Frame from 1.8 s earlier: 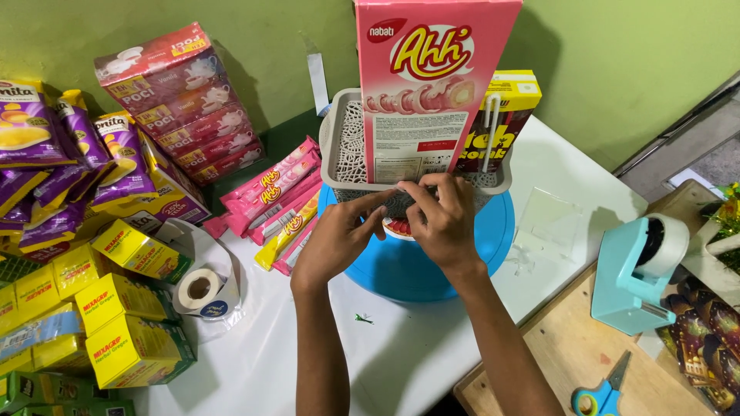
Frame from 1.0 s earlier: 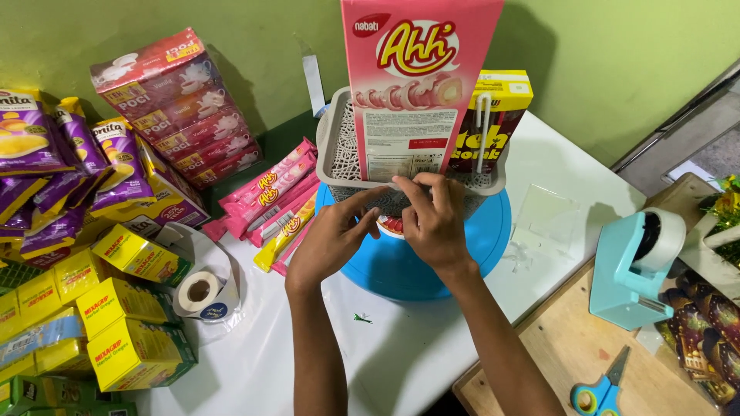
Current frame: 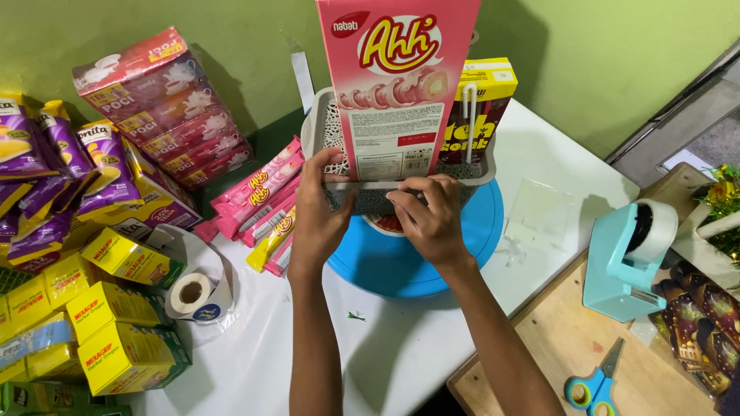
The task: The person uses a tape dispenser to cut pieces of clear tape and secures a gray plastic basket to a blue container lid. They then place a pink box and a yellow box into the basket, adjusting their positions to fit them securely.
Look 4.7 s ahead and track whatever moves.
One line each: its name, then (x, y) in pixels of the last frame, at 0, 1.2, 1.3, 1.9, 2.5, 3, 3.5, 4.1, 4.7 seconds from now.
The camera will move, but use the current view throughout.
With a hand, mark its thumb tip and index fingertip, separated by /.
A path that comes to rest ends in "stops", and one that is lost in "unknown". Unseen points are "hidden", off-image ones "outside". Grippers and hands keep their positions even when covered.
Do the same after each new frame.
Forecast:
left hand: (353, 197)/(339, 151) (357, 194)/(334, 151) (356, 195)/(334, 151) (360, 200)/(344, 174) (382, 199)/(396, 182) (384, 207)/(394, 198) (378, 209)/(393, 195) (384, 206)/(393, 197) (385, 206)/(395, 198)

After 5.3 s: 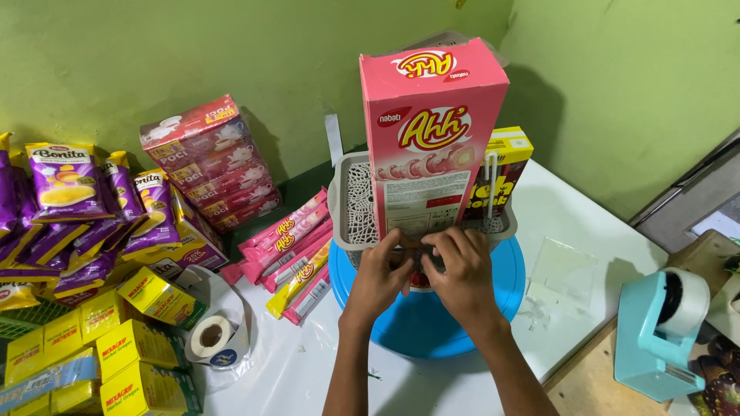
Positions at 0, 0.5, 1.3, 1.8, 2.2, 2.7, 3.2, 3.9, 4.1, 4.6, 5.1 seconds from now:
left hand: (413, 258)/(422, 252) (417, 257)/(424, 248) (409, 255)/(421, 240) (415, 257)/(418, 248) (411, 251)/(413, 245) (402, 254)/(411, 241) (404, 258)/(417, 241) (412, 249)/(416, 245) (411, 252)/(414, 245) (410, 252)/(418, 240) (407, 252)/(416, 237)

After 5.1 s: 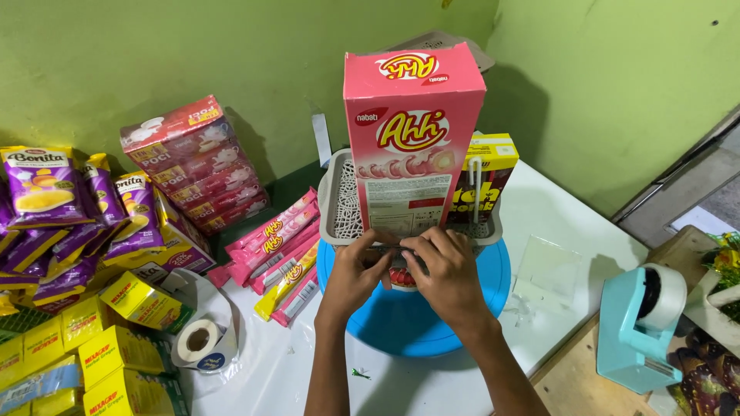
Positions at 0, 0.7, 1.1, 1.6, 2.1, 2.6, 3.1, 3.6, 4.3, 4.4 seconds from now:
gray plastic lattice basket: (410, 210) (410, 209) (411, 209) (410, 209) (410, 209) (385, 220) (380, 232) (381, 233) (396, 239) (401, 243)
tall pink Ahh snack box: (410, 144) (410, 144) (410, 144) (410, 144) (410, 144) (412, 160) (434, 169) stops
yellow and brown Teh Kotak carton: (486, 177) (486, 177) (486, 177) (486, 177) (486, 177) (469, 149) hidden hidden (373, 155) (364, 164)
left hand: (394, 253)/(403, 238) (394, 252)/(404, 241) (390, 249)/(400, 230) (356, 238)/(364, 237) (341, 236)/(351, 226) (375, 283)/(388, 278) (387, 284)/(383, 270) (386, 296)/(388, 293) (407, 308)/(395, 323) (423, 317)/(407, 328)
right hand: (406, 251)/(405, 247) (412, 245)/(411, 242) (407, 249)/(406, 242) (408, 249)/(405, 239) (406, 255)/(401, 237) (437, 260)/(432, 243) (422, 257)/(454, 217) (437, 254)/(455, 229) (388, 345)/(389, 299) (400, 336)/(418, 316)

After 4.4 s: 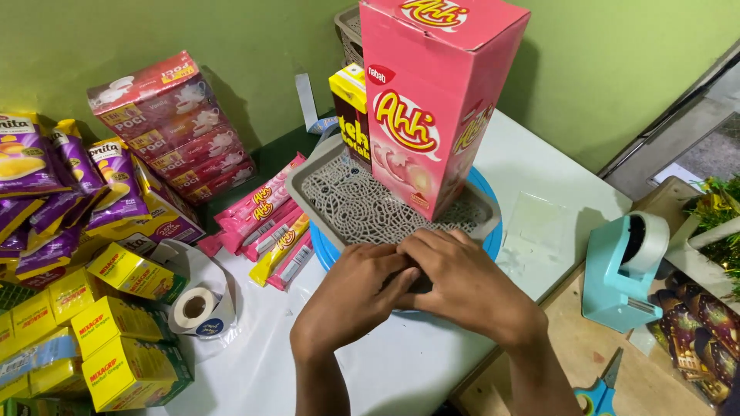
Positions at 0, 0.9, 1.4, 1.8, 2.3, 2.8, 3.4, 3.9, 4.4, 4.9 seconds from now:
gray plastic lattice basket: (393, 201) (418, 216) (421, 185) (414, 166) stops
tall pink Ahh snack box: (430, 106) (444, 98) (440, 72) (424, 61) (429, 55) (429, 50) (428, 52) (428, 56) stops
yellow and brown Teh Kotak carton: (353, 116) (351, 149) (359, 122) (352, 104) stops
left hand: (417, 272)/(402, 284) (378, 262)/(356, 211) (387, 219)/(362, 186) (372, 186)/(359, 174) (361, 188)/(361, 179) stops
right hand: (395, 292)/(412, 272) (424, 279)/(442, 241) (444, 230)/(436, 203) (437, 205)/(431, 182) (435, 212)/(431, 185) (430, 214)/(431, 186) stops

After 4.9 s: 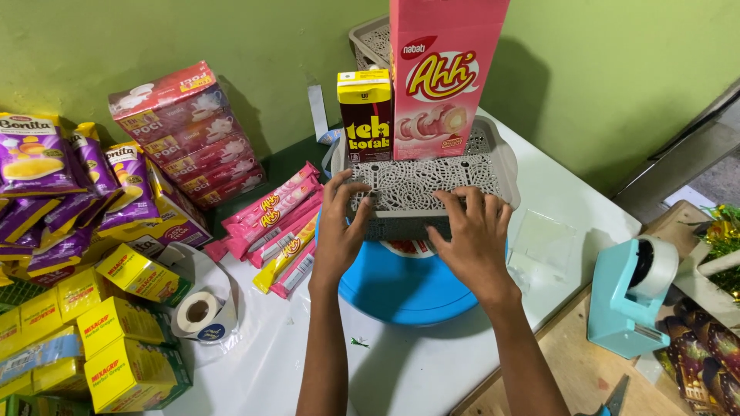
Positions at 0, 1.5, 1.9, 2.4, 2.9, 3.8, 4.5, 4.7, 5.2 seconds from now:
left hand: (368, 200)/(370, 191) (637, 338)/(645, 311) (639, 339)/(650, 322) (638, 335)/(650, 324) (639, 336)/(658, 321) (642, 336)/(658, 300) (634, 335)/(643, 309) (635, 335)/(647, 311) (638, 334)/(645, 316)
right hand: (434, 226)/(438, 198) (633, 346)/(647, 292) (632, 345)/(647, 306) (635, 339)/(649, 311) (633, 338)/(657, 320) (636, 345)/(658, 318) (650, 347)/(662, 329) (657, 344)/(662, 329) (656, 343)/(664, 331)

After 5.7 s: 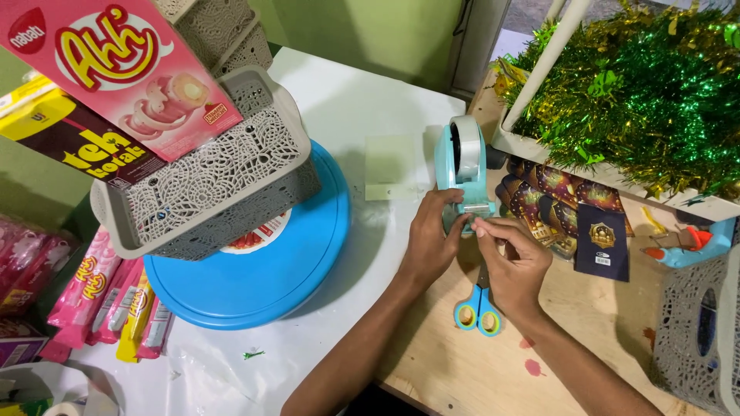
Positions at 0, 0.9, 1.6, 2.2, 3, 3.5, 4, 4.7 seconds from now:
piece of clear tape: (474, 217) (481, 235) (479, 221) (480, 219) (479, 218) (471, 226) (436, 228) (217, 203)
left hand: (466, 214)/(461, 194) (477, 219)/(478, 228) (460, 225)/(474, 220) (478, 218)/(462, 194) (476, 219)/(465, 197) (464, 224)/(458, 191) (422, 222)/(433, 213) (200, 205)/(202, 204)
right hand: (474, 228)/(475, 221) (494, 237)/(497, 238) (483, 223)/(473, 237) (484, 220)/(477, 236) (483, 219)/(473, 227) (473, 227)/(466, 245) (443, 227)/(443, 248) (230, 204)/(245, 207)

